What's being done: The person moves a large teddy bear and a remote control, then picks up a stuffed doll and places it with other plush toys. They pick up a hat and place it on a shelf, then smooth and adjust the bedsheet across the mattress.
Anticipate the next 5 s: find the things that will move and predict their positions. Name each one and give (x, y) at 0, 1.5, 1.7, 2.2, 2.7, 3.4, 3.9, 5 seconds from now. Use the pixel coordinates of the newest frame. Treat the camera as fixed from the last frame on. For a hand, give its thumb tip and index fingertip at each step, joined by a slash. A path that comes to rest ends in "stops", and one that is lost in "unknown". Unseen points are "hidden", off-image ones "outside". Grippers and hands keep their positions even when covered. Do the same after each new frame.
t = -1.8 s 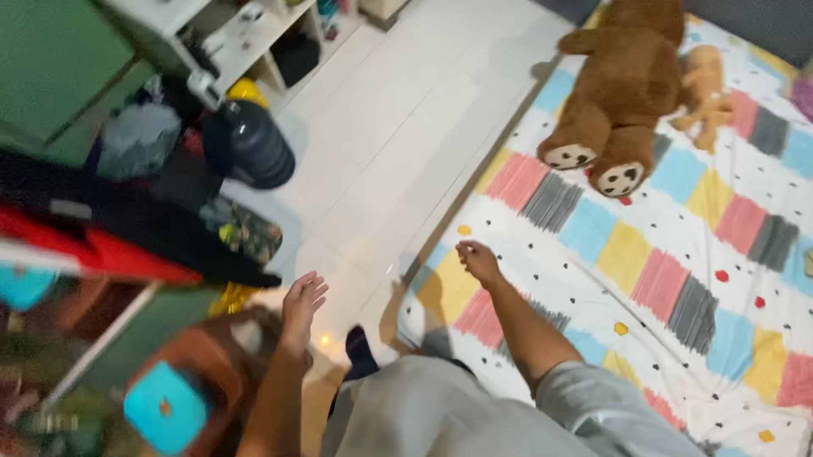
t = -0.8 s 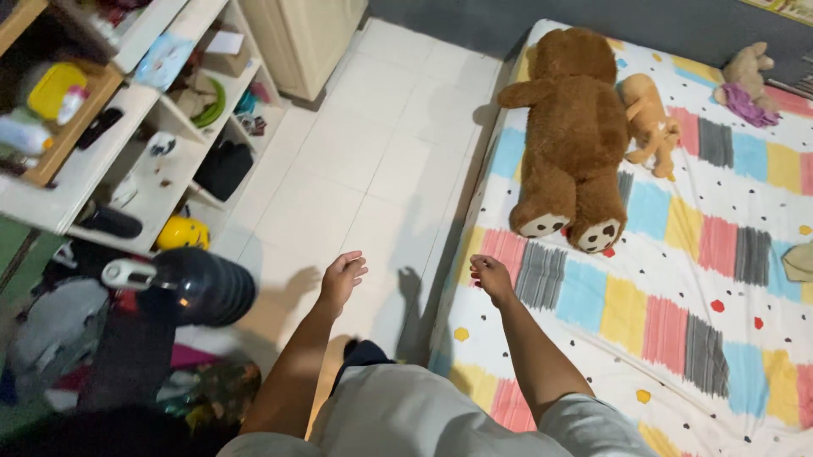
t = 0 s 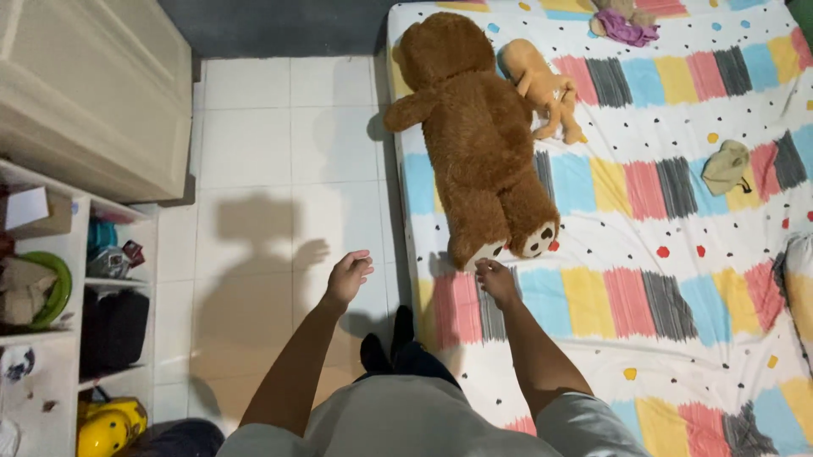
large brown teddy bear: (473, 133) (467, 139) (446, 131) (412, 134) (382, 116) outside outside outside
left hand: (370, 259)/(368, 253) (405, 220)/(401, 227) (419, 176)/(401, 189) (383, 151)/(380, 141) (350, 35)/(360, 22) outside outside outside
right hand: (476, 262)/(476, 263) (453, 249)/(453, 253) (435, 232)/(434, 243) (460, 200)/(458, 204) (442, 82)/(419, 99) (465, 37)/(457, 50) (525, 6)/(524, 18) (522, 21)/(534, 32)

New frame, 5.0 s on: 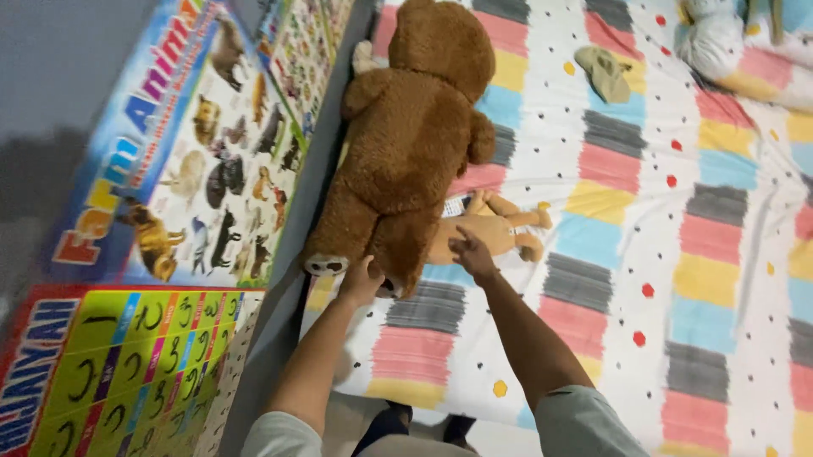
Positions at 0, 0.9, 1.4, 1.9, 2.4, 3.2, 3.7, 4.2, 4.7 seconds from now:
large brown teddy bear: (404, 140) (419, 191) (445, 161) stops
white remote control: (456, 206) (456, 206) (456, 206) (433, 215) (426, 268) (504, 289) (591, 339) (678, 434) outside
tan stuffed doll with cartoon face: (473, 237) (473, 237) (466, 249) (469, 249) (470, 285) (689, 346) outside outside outside
left hand: (385, 275)/(372, 257) (403, 235)/(384, 207) (431, 239)/(424, 217) (423, 230)/(418, 215) (441, 285)/(410, 274) (509, 319)/(487, 306) (603, 390)/(566, 346) outside/(646, 436) outside
right hand: (450, 244)/(458, 226) (474, 277)/(480, 249) (456, 272)/(465, 235) (464, 266)/(463, 244) (468, 310)/(465, 287) (616, 357)/(610, 340) (652, 443)/(666, 420) outside outside

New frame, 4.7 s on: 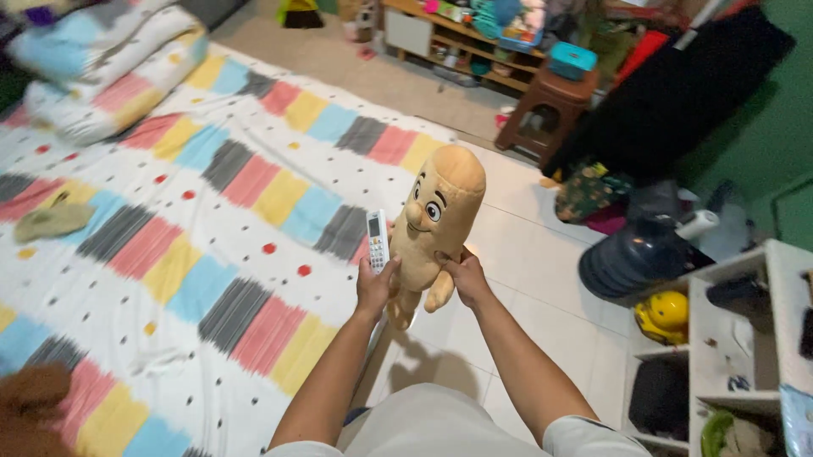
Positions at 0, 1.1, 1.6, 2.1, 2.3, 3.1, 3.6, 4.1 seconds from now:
white remote control: (377, 241) (520, 98) (537, 35) outside outside outside outside outside
tan stuffed doll with cartoon face: (432, 228) (560, 116) (561, 65) (551, 8) outside outside outside outside
left hand: (400, 253)/(386, 254) (524, 127)/(508, 132) (538, 64)/(521, 73) (532, 11)/(515, 22) outside outside outside outside
right hand: (433, 253)/(438, 242) (551, 137)/(552, 138) (562, 84)/(559, 85) (553, 26)/(551, 22) (542, 14)/(536, 9) outside outside outside

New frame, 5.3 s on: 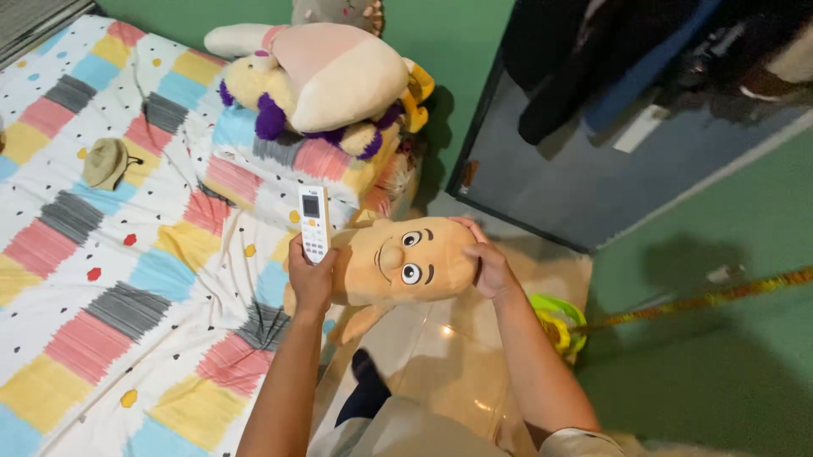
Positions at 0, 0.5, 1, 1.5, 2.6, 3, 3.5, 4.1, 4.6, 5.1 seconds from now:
white remote control: (314, 223) (287, 91) (271, 6) (282, 41) (202, 65) (193, 37) outside outside outside outside
tan stuffed doll with cartoon face: (394, 261) (355, 124) (324, 1) (329, 2) outside outside outside outside outside outside
left hand: (334, 252)/(314, 237) (315, 117)/(285, 103) (301, 21)/(267, 16) (304, 49)/(278, 53) (222, 75)/(203, 82) (209, 51)/(199, 54) outside outside outside outside
right hand: (468, 250)/(453, 217) (406, 110)/(411, 91) outside outside (248, 44)/(242, 29) (235, 26)/(235, 9) outside outside outside outside

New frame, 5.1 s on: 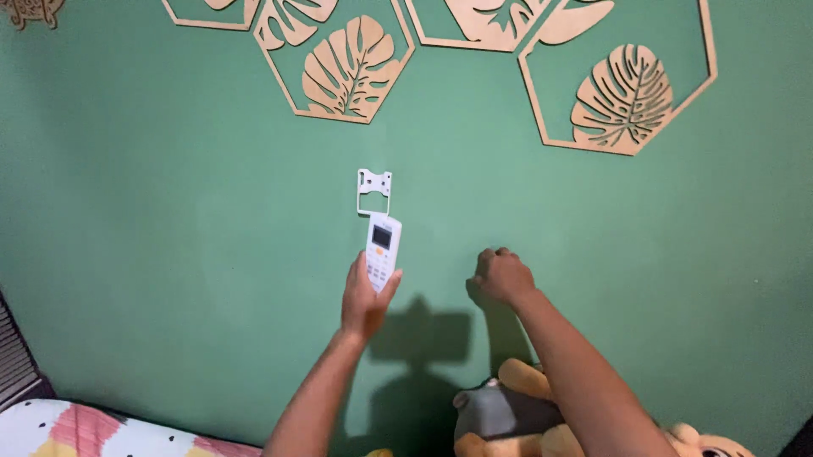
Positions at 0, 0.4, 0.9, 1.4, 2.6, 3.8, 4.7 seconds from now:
white remote control: (381, 251) (354, 178) (337, 157) (352, 153) (362, 173) (317, 163) hidden
tan stuffed doll with cartoon face: (661, 444) (661, 444) (661, 444) (661, 444) (661, 444) outside outside
left hand: (403, 274)/(368, 252) (381, 200)/(341, 187) (365, 172)/(321, 162) (376, 174)/(335, 164) (381, 178)/(361, 146) (495, 454)/(488, 420) outside
right hand: (476, 282)/(485, 265) (474, 289)/(481, 273) (472, 295)/(475, 275) (474, 300)/(478, 277) (467, 292)/(483, 271) (556, 430)/(552, 401) outside

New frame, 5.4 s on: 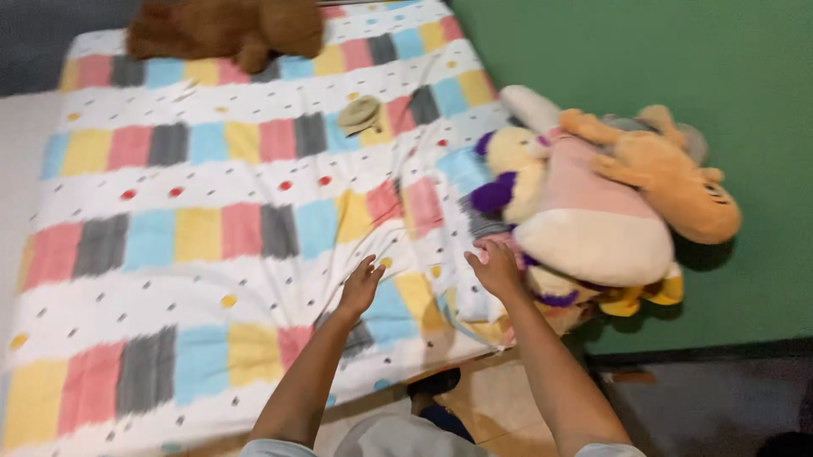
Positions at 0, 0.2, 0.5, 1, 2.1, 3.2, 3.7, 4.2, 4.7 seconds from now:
khaki hat: (360, 114) (360, 114) (360, 114) (360, 114) (360, 114) (360, 114) (338, 111) (321, 140) (303, 146)
left hand: (385, 262)/(375, 254) (349, 277)/(339, 270) (332, 276)/(322, 271) (342, 224)/(331, 223) (321, 109)/(316, 116) (343, 128)/(335, 121) (342, 134)/(334, 126) (331, 166)/(320, 159) (308, 148)/(295, 140)
right hand: (467, 251)/(474, 240) (432, 259)/(440, 250) (410, 257)/(418, 247) (398, 211)/(407, 204) (365, 110)/(375, 113) (382, 140)/(386, 140) (378, 145)/(385, 143) (355, 141)/(366, 131) (356, 142)/(366, 133)

